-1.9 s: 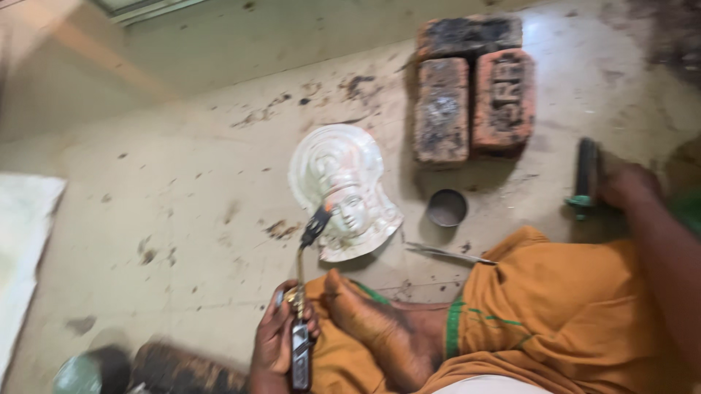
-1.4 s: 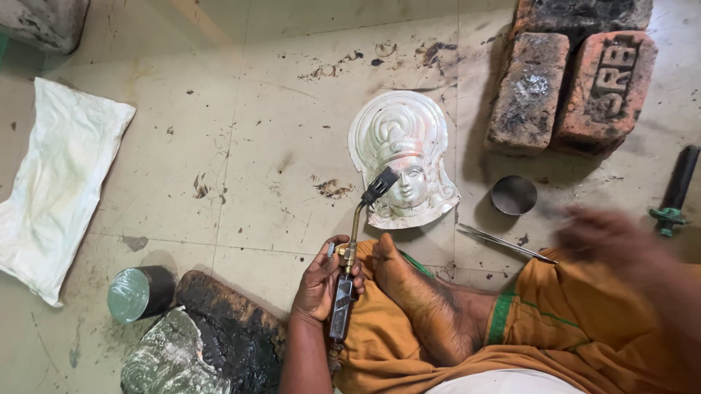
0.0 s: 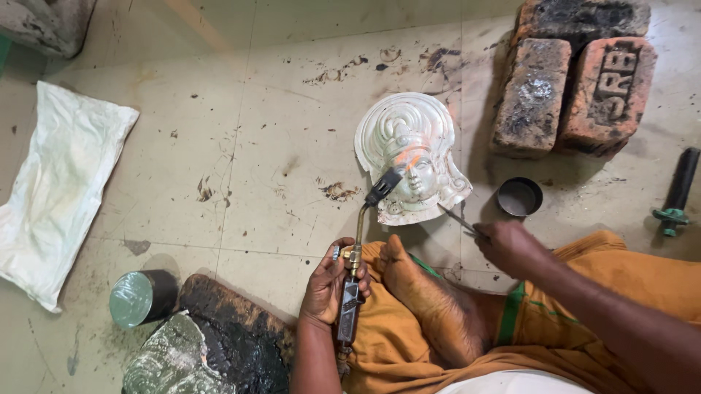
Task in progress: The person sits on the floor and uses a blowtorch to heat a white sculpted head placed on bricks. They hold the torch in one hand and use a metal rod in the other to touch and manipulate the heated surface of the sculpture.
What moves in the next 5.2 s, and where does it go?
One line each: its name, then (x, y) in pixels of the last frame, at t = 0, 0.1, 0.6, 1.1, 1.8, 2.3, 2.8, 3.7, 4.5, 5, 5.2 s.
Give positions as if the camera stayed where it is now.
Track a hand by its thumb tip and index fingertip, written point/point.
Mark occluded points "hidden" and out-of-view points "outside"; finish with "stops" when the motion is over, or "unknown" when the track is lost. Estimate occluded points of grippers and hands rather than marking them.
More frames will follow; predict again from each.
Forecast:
brass gas blowtorch with dark handle: (355, 257) (352, 257) (349, 252) (346, 249) (347, 255) (339, 247) (390, 239) (423, 235) stops
silvery white sculpted head: (411, 159) (418, 153) (480, 105) (490, 99) (504, 98) stops
dark iron tongs: (467, 224) (488, 206) (612, 78) (626, 88) (644, 203) (624, 196) stops
long steel tweezers: (512, 245) (512, 245) (512, 245) (512, 245) (512, 245) (504, 236) (539, 219) (557, 211) (555, 220) (616, 210) (608, 216)
left hand: (339, 258)/(353, 242) (335, 259)/(350, 240) (333, 254)/(348, 236) (330, 251)/(345, 236) (338, 256)/(346, 241) (342, 260)/(334, 230) (401, 250)/(387, 229) (426, 251)/(405, 220) (429, 251)/(409, 224) stops
right hand: (475, 241)/(476, 238) (497, 220)/(493, 214) (634, 95)/(604, 86) (644, 115)/(623, 100) (643, 225)/(611, 199) (532, 241)/(520, 224) (538, 233)/(529, 219) (566, 214)/(558, 213) (569, 228)/(565, 220) (627, 219)/(625, 211) (626, 227)/(623, 220)

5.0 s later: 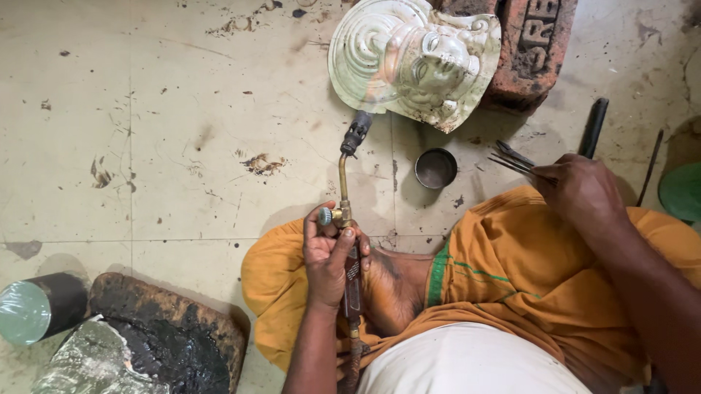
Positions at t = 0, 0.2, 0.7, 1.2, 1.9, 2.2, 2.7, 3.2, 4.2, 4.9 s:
long steel tweezers: (526, 170) (519, 176) (520, 178) (489, 176) (539, 100) (522, 78) (519, 83) (524, 79) (521, 75) (535, 100)
left hand: (353, 231)/(334, 204) (354, 230)/(337, 203) (357, 230)/(341, 204) (360, 229)/(344, 204) stops
right hand: (535, 178)/(533, 170) (535, 185)/(532, 178) (531, 185)/(523, 180) (501, 177)/(491, 175) (558, 113)/(558, 107) (540, 85)/(531, 80) (536, 88)/(526, 85) (543, 90)/(531, 84) (539, 82)/(530, 81) (547, 106)/(553, 94)

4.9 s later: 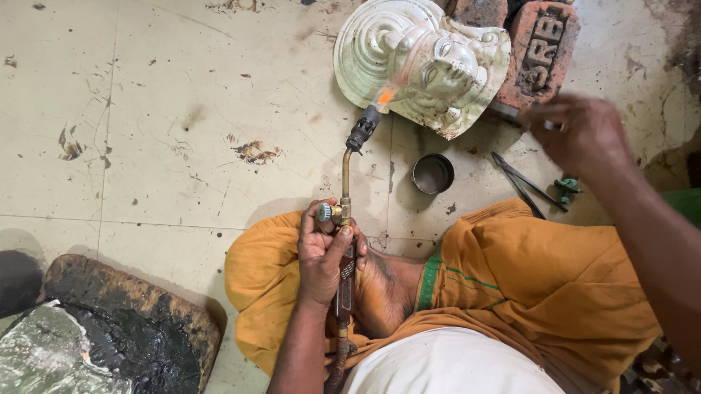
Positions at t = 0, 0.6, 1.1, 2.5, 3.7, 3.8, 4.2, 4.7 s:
long steel tweezers: (522, 118) (472, 185) (501, 79) (502, 75) (496, 67) stops
right hand: (533, 125)/(538, 114) (474, 193)/(470, 184) (518, 86)/(519, 89) (519, 85)/(511, 84) (519, 70)/(513, 74) (517, 70)/(511, 74) (520, 74)/(513, 77) (519, 77)/(513, 72)

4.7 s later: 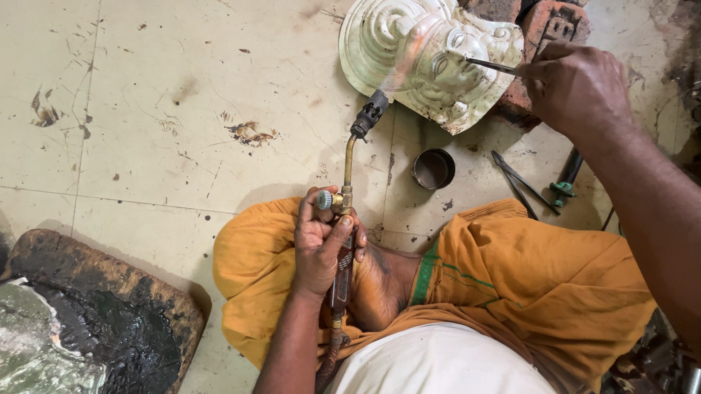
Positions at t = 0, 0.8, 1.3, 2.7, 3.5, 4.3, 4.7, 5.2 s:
long steel tweezers: (506, 70) (508, 71) (515, 74) (508, 161) (521, 85) (515, 83) stops
right hand: (527, 81)/(521, 75) (531, 82)/(524, 79) (539, 87)/(535, 85) (502, 170)/(497, 166) (542, 95)/(540, 95) (537, 99)/(534, 87) (536, 98)/(536, 89) (537, 101)/(533, 92)

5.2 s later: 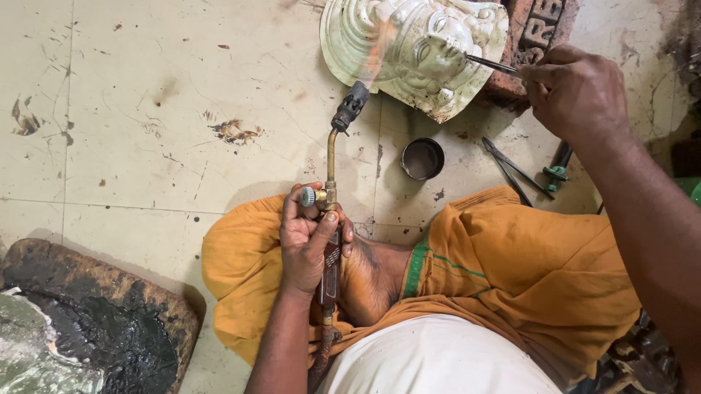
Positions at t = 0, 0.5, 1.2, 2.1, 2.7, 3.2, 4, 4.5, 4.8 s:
long steel tweezers: (505, 68) (505, 70) (505, 71) (443, 168) (503, 66) (502, 68) (501, 63) (500, 66) (506, 72)
right hand: (529, 85)/(525, 76) (528, 84)/(525, 78) (528, 89)/(526, 78) (458, 168)/(449, 173) (525, 77)/(519, 73) (525, 83)/(521, 74) (534, 79)/(525, 69) (529, 84)/(523, 76) (531, 88)/(525, 81)

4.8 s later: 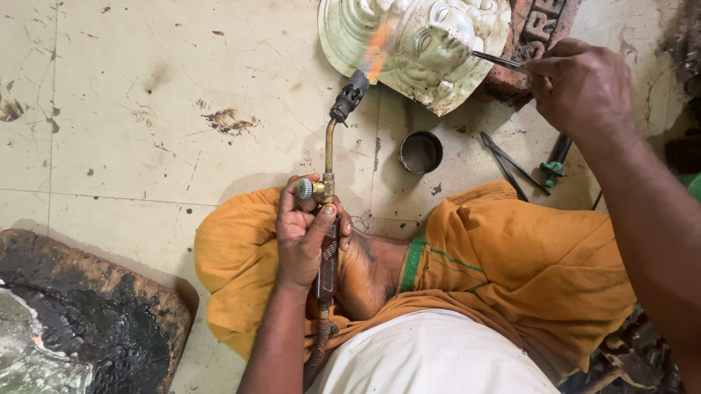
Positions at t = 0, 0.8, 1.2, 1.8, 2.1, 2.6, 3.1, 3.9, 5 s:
brass gas blowtorch with dark handle: (328, 187) (330, 186) (354, 164) (470, 127) (475, 132) (480, 140) (476, 142) (478, 154) (478, 162)
long steel tweezers: (512, 65) (562, 103) (545, 134) (586, 162) stops
left hand: (332, 207)/(317, 177) (334, 206)/(320, 177) (365, 179)/(343, 153) (487, 123)/(457, 86) (491, 104)/(453, 105) (487, 101)/(482, 95) (484, 98)/(470, 99) (488, 188)/(462, 165) (481, 218)/(475, 196)
right hand: (536, 81)/(530, 74) (571, 122)/(580, 115) (519, 155)/(525, 128) (447, 260)/(463, 176) (456, 272)/(468, 180) (463, 272)/(471, 184) (465, 273)/(471, 182) (461, 273)/(466, 181) (470, 144)/(489, 112)

